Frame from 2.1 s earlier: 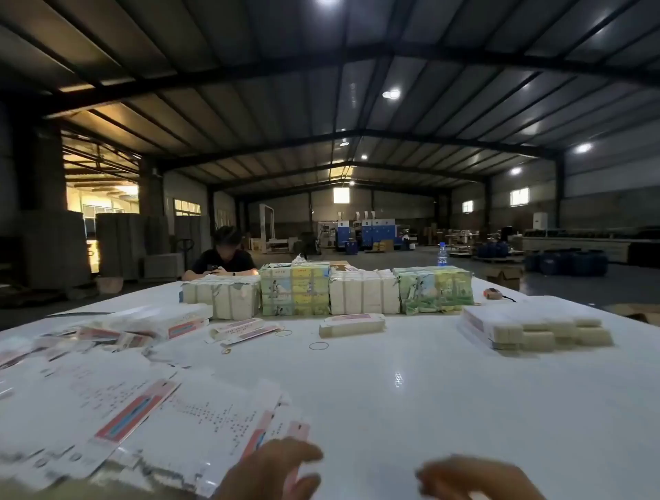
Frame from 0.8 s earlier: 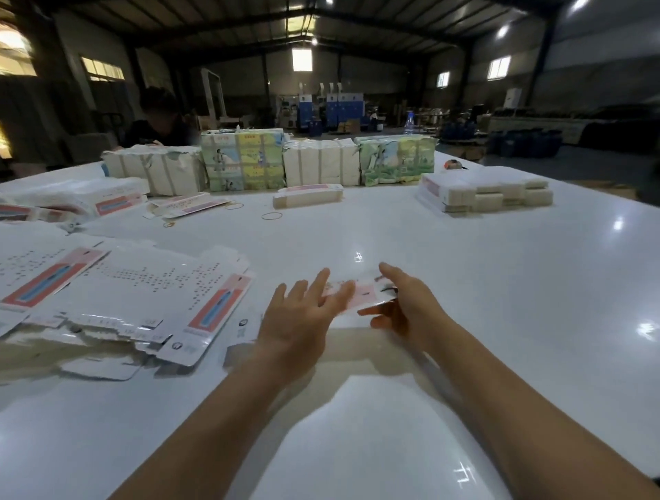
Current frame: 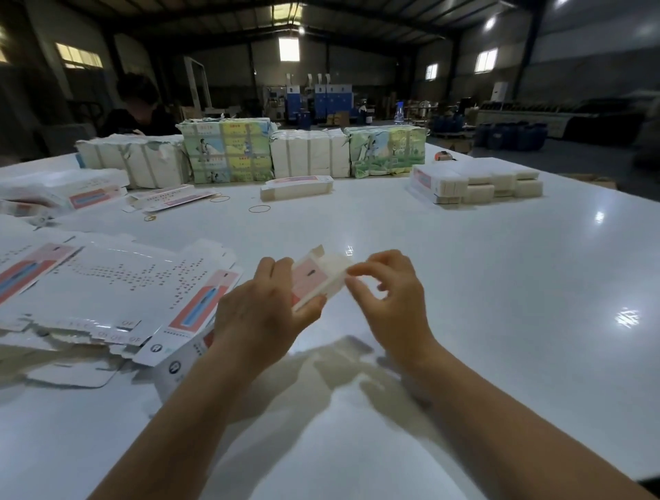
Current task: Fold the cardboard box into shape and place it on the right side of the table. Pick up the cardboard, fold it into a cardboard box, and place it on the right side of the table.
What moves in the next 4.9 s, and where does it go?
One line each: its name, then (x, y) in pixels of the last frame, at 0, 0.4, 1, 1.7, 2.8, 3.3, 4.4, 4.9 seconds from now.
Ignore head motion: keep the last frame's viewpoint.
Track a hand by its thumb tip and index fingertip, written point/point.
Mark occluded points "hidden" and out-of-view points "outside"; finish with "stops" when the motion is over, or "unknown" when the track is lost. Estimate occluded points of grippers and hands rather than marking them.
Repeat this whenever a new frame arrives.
white and pink toothbrush carton: (263, 314) (267, 321) (268, 327) (268, 329) (260, 334) (264, 335) (582, 175) outside
left hand: (321, 290)/(292, 272) (337, 309)/(308, 276) (342, 303)/(312, 274) (343, 314)/(314, 271) (333, 312)/(304, 274) (333, 323)/(307, 277) unknown
right hand: (350, 275)/(347, 272) (347, 290)/(325, 287) (354, 271)/(362, 253) (341, 287)/(322, 286) (338, 287)/(336, 308) (339, 278)/(324, 279) (594, 211)/(597, 195) outside

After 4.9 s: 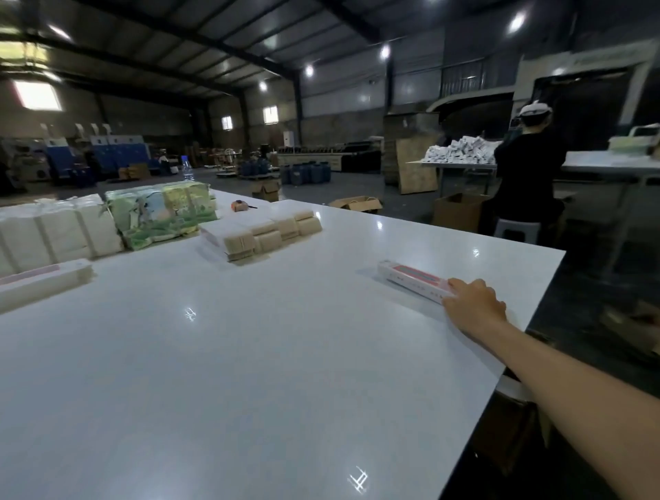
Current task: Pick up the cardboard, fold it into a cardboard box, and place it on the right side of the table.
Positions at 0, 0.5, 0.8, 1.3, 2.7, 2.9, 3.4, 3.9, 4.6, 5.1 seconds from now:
right hand: (451, 293)/(451, 286) (137, 364)/(136, 366) (55, 493)/(60, 498) (55, 493)/outside outside outside (57, 439)/(72, 412) (38, 495)/outside (34, 476)/(30, 455) (38, 447)/outside

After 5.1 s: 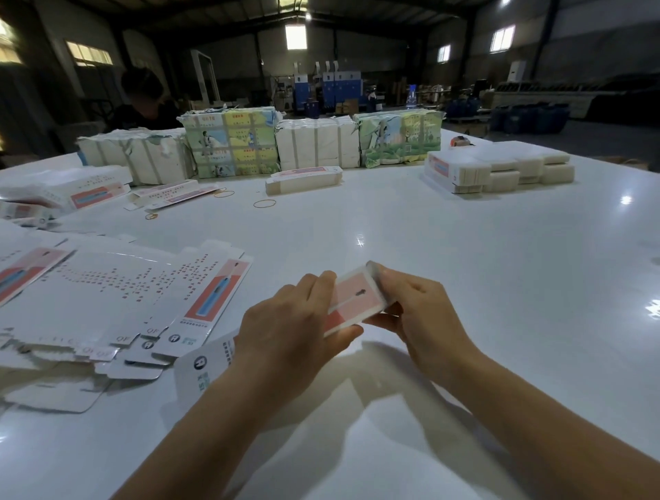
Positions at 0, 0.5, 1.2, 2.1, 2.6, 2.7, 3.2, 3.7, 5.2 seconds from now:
white and pink toothbrush carton: (289, 330) (278, 332) (282, 347) hidden hidden hidden outside hidden hidden
white and pink toothbrush carton: (207, 297) (207, 297) (207, 297) (207, 297) (207, 297) (207, 297) (207, 297) (190, 289) (312, 304)
right hand: (376, 268)/(354, 284) (367, 286)/(348, 281) (371, 290)/(354, 296) unknown

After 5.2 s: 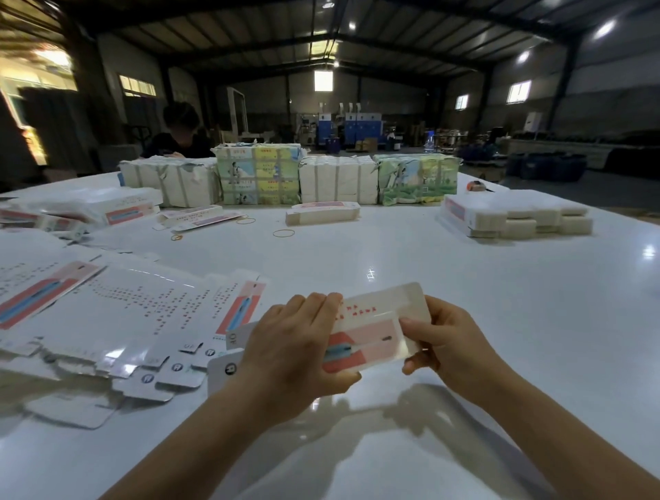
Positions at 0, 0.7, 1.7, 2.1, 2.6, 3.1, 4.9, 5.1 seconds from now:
white and pink toothbrush carton: (325, 343) (326, 358) (332, 350) (330, 348) (312, 364) (312, 357) (370, 312) (526, 217)
left hand: (359, 374)/(337, 305) (357, 392)/(344, 342) (369, 362)/(349, 336) (365, 356)/(345, 329) (384, 357)/(359, 302) (366, 365)/(347, 313) (362, 361)/(347, 300) unknown
right hand: (396, 325)/(383, 310) (402, 351)/(381, 347) (394, 327)/(400, 289) (395, 313)/(410, 262) (388, 317)/(373, 312) (400, 304)/(383, 301) (389, 328)/(385, 265) (548, 248)/(565, 196)

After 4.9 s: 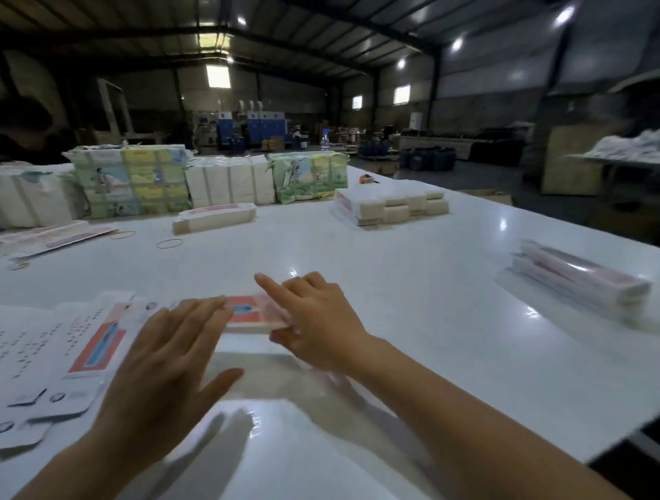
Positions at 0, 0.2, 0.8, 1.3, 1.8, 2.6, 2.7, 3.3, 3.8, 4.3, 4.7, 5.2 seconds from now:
white and pink toothbrush carton: (229, 312) (353, 205) (585, 249) hidden hidden hidden hidden hidden hidden hidden hidden hidden
white and pink toothbrush carton: (95, 347) (95, 347) (95, 347) (95, 347) (89, 351) (212, 361) (216, 364) (185, 357) (177, 347) (187, 361) (190, 372) (176, 382)
right hand: (267, 324)/(255, 263) (391, 229)/(398, 184) (596, 269)/(602, 247) (275, 320)/(271, 321) (272, 336)/(267, 340) (280, 284)/(269, 307) (280, 297)/(270, 327) (249, 346)/(229, 330) (287, 295)/(280, 287) (265, 327)/(235, 323) (259, 328)/(241, 287) (259, 320)/(244, 316)

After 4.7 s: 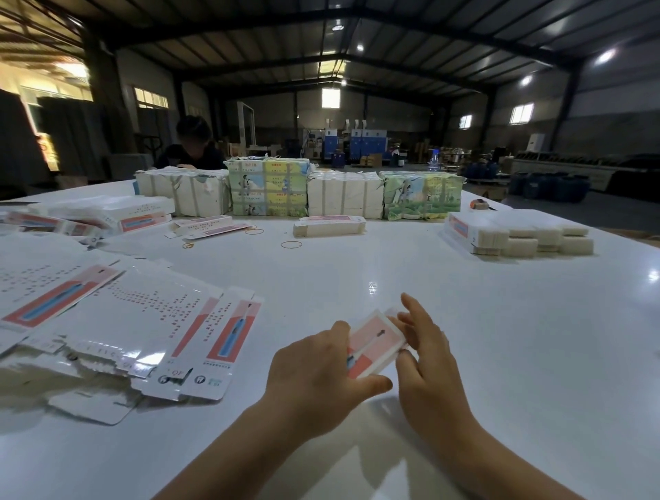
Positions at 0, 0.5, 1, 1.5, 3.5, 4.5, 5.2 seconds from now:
white and pink toothbrush carton: (335, 366) (320, 371) (310, 374) (312, 379) outside hidden hidden
left hand: (395, 386)/(363, 332) (391, 381)/(358, 326) (384, 397)/(351, 342) (375, 411)/(351, 352) (352, 373)/(348, 360) (276, 319)/(247, 302) (232, 351)/(205, 321)
right hand: (393, 341)/(389, 299) (392, 333)/(379, 326) (395, 333)/(379, 324) (405, 334)/(383, 337) outside (388, 356)/(377, 361) (395, 361)/(382, 371)

